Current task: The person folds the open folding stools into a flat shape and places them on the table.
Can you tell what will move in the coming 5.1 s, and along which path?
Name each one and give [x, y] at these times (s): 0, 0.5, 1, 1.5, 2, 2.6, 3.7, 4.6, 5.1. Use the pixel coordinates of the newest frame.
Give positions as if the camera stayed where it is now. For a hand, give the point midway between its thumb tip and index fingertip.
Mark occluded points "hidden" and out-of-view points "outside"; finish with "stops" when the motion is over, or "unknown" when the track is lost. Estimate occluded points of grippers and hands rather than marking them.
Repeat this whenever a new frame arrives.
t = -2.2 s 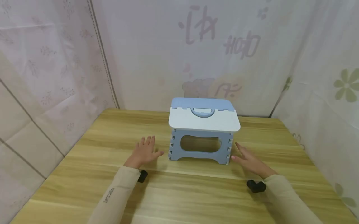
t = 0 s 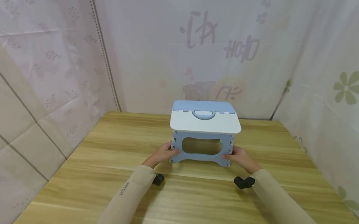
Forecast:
right hand: [229, 152] [228, 153] [225, 154] [221, 153] stops

